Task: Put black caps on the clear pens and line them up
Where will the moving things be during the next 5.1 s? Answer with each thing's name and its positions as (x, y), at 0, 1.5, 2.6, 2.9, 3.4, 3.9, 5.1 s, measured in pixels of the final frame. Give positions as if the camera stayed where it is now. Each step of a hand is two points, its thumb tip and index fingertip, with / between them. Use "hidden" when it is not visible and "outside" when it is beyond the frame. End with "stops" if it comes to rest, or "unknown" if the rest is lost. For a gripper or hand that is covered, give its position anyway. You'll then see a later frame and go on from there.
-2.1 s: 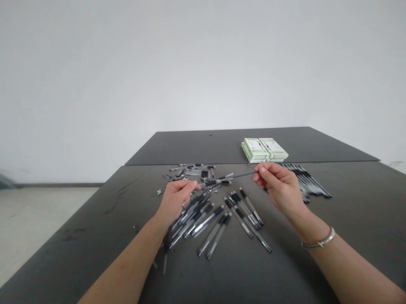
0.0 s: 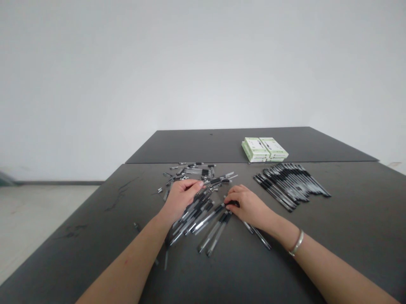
clear pen with black grip: (203, 184) (203, 184) (210, 190) (210, 191) (212, 192) stops
left hand: (204, 182)/(206, 189) (204, 182)/(206, 189) (209, 188)/(211, 194) (209, 189)/(211, 196) (210, 191)/(212, 198) stops
right hand: (228, 205)/(225, 205) (224, 191)/(220, 190) (239, 188)/(237, 184) (238, 190)/(237, 186) (235, 193)/(234, 189) (234, 193)/(233, 191) (234, 195)/(232, 195)

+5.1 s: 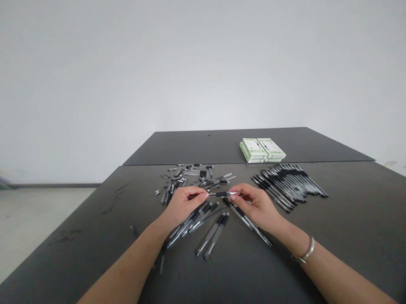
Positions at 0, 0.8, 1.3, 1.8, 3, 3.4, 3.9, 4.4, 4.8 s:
clear pen with black grip: (209, 195) (209, 196) (210, 196) (210, 197) (198, 179) (193, 176) stops
left hand: (209, 195)/(211, 200) (209, 195)/(211, 200) (210, 197)/(211, 202) (210, 197)/(212, 202) (195, 181)/(198, 185) (189, 176)/(193, 180) stops
right hand: (231, 197)/(229, 197) (231, 196)/(231, 198) (231, 196)/(234, 206) (230, 198)/(233, 207) (224, 189)/(222, 193) (209, 184)/(203, 184) (206, 186)/(204, 186) (204, 198)/(197, 198) (206, 197)/(201, 198)

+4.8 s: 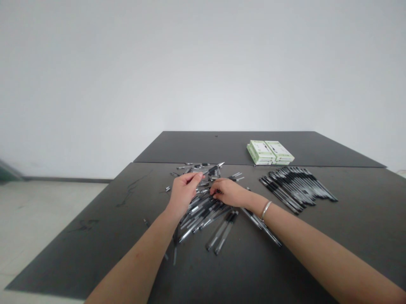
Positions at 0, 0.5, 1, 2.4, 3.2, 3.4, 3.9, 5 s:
clear pen with black grip: (205, 173) (205, 173) (205, 173) (206, 174) (207, 175) (206, 175) (210, 177) (223, 189)
black pen cap: hidden hidden hidden hidden hidden hidden (227, 183) (254, 187)
left hand: (203, 173)/(205, 177) (202, 173)/(205, 177) (203, 173)/(206, 178) (205, 174)/(207, 179) (205, 174)/(207, 179) (204, 175)/(207, 179) (207, 177)/(209, 181) (218, 189)/(218, 197)
right hand: (216, 195)/(211, 196) (222, 191)/(216, 193) (218, 202)/(212, 200) (209, 209)/(206, 210) (212, 204)/(214, 203) (214, 201)/(214, 201) (230, 188)/(226, 183) (251, 191)/(248, 183)

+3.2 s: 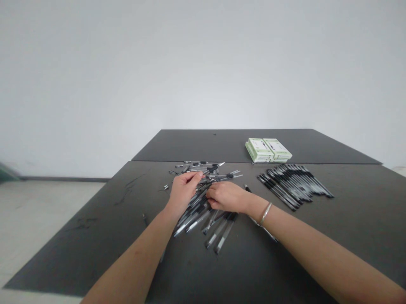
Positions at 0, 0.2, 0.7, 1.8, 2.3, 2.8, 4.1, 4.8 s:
clear pen with black grip: (205, 173) (205, 173) (209, 175) (222, 187) (225, 189) (225, 190) (241, 187) (274, 195)
black pen cap: hidden hidden (226, 181) (252, 185) (248, 188) (247, 190) hidden hidden
left hand: (203, 173)/(205, 177) (203, 173)/(205, 177) (205, 175)/(207, 179) (216, 187)/(216, 195) (219, 190)/(220, 196) (219, 190)/(219, 199) (224, 193)/(227, 196) (215, 187)/(218, 190)
right hand: (211, 202)/(212, 200) (212, 199)/(212, 199) (228, 186)/(225, 181) (249, 189)/(246, 181) (246, 192)/(242, 186) (243, 193)/(240, 188) (247, 183)/(243, 184) (263, 188)/(268, 190)

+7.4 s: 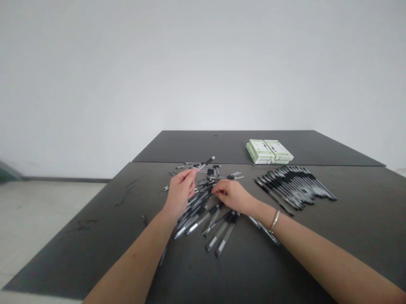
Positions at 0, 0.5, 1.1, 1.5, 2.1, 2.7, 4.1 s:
clear pen with black grip: (196, 171) (198, 169) (199, 170) (201, 170) (200, 173) (201, 177) (208, 182)
thin ink refill: hidden hidden hidden (211, 184) (241, 176) (241, 178) (234, 182)
left hand: (199, 172)/(201, 172) (200, 172)/(202, 172) (201, 172)/(203, 173) (200, 174)/(202, 172) (196, 175)/(197, 175) (197, 178)/(199, 177) (206, 183)/(208, 183)
right hand: (220, 193)/(212, 195) (212, 198)/(211, 198) (217, 198)/(214, 200) (227, 190)/(218, 188) (252, 180)/(247, 178) (253, 181)/(248, 179) (249, 181)/(248, 182)

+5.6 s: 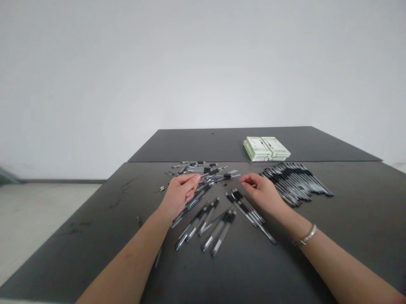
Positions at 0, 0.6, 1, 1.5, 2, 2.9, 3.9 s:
clear pen with black grip: (202, 176) (200, 174) (200, 174) (200, 174) (200, 174) (204, 178) (211, 187)
silver pen tip: hidden hidden hidden hidden hidden (231, 176) (239, 184)
left hand: (201, 178)/(199, 186) (199, 176)/(200, 183) (199, 176)/(198, 184) (199, 176)/(199, 183) (199, 176)/(199, 181) (203, 180)/(202, 185) (209, 187)/(211, 188)
right hand: (244, 184)/(240, 183) (228, 184)/(224, 183) (222, 186)/(222, 186) (221, 183)/(219, 183) (212, 185)/(212, 186) (229, 177)/(228, 175) (239, 187)/(236, 182)

